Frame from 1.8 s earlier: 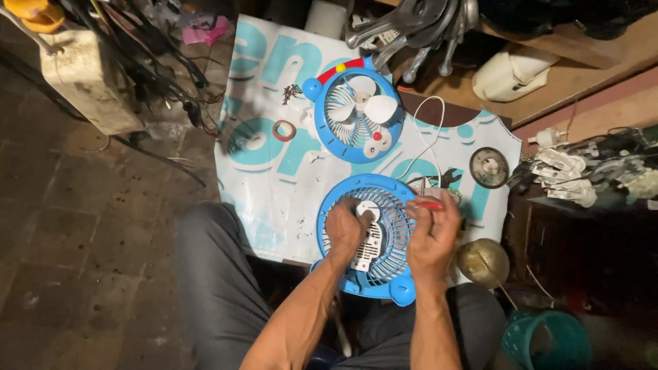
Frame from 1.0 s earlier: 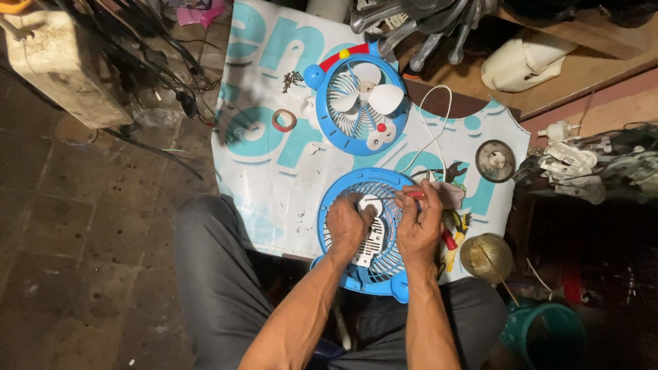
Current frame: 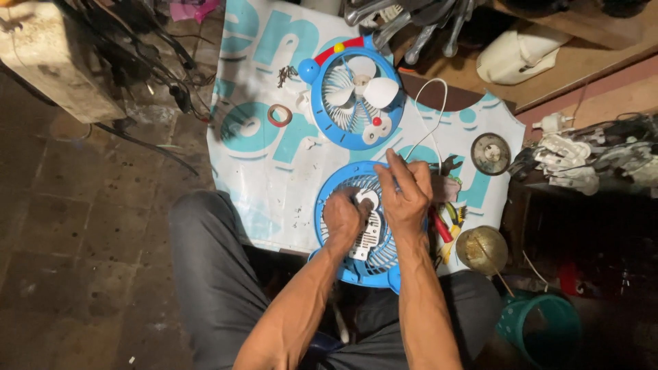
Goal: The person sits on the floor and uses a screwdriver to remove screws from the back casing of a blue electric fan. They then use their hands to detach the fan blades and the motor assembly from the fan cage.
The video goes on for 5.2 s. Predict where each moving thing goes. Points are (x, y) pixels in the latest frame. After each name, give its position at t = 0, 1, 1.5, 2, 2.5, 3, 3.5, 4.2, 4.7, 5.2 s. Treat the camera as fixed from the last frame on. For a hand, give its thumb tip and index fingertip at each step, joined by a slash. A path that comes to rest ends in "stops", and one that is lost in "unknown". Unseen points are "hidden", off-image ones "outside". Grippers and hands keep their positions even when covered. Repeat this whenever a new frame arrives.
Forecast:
red-handled screwdriver: hidden hidden hidden hidden (385, 171) (388, 173) (478, 263) (492, 272) stops
left hand: (368, 201)/(359, 192) (363, 201)/(356, 192) (363, 201)/(356, 193) (363, 202)/(356, 192) (364, 200)/(357, 192) (364, 202)/(357, 194) (360, 227)/(357, 209) (303, 227)/(304, 225) (291, 205)/(292, 205) (382, 215)/(378, 213)
right hand: (380, 166)/(391, 153) (382, 169)/(391, 156) (378, 170)/(382, 152) (383, 172)/(388, 162) (380, 166)/(386, 159) (380, 168)/(389, 164) (479, 253)/(507, 260) (503, 272)/(530, 276) stops

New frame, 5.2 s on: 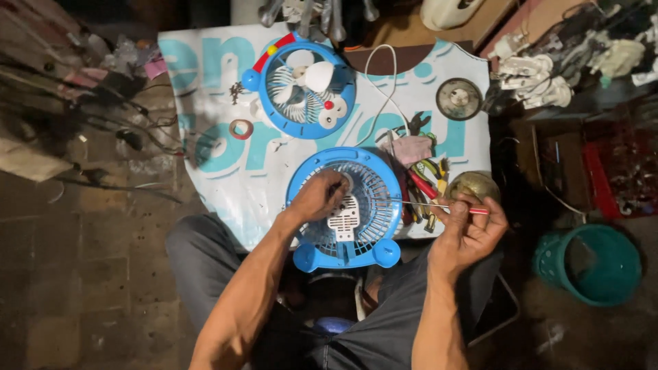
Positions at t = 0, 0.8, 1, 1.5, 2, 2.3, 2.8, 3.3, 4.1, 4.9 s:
red-handled screwdriver: (452, 209) (461, 208) (461, 207) (456, 206) (401, 190) (384, 192) (379, 191) (358, 185) (352, 187) hidden
left hand: (345, 188)/(344, 188) (349, 188)/(347, 191) (355, 193)/(350, 193) (343, 184)/(338, 185) (341, 186)/(341, 181) (367, 225)/(334, 189) (360, 222)/(333, 188) (363, 232)/(331, 187) (359, 234)/(329, 189) (357, 235)/(329, 191)
right hand: (464, 206)/(490, 202) (470, 205)/(496, 200) (470, 205)/(495, 199) (464, 203)/(489, 198) (398, 190)/(416, 180) (381, 192)/(396, 181) (375, 191)/(391, 180) (359, 186)/(361, 173) (342, 185)/(349, 175) (337, 192)/(360, 194)

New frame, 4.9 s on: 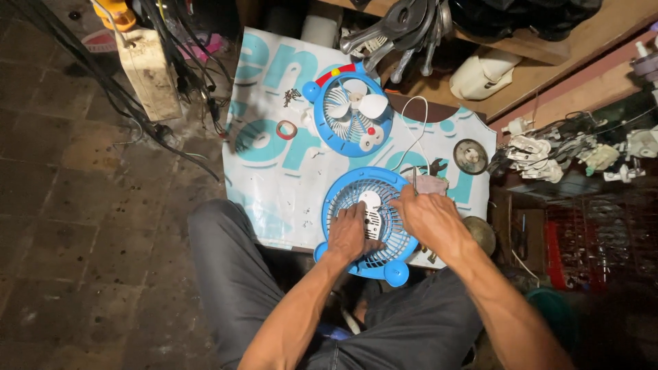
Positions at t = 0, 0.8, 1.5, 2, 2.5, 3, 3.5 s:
right hand: (394, 201)/(409, 209) (397, 198)/(412, 204) (395, 203)/(409, 207) (396, 201)/(415, 217) (396, 203)/(414, 203) (399, 204)/(409, 202) (408, 209)/(411, 211)

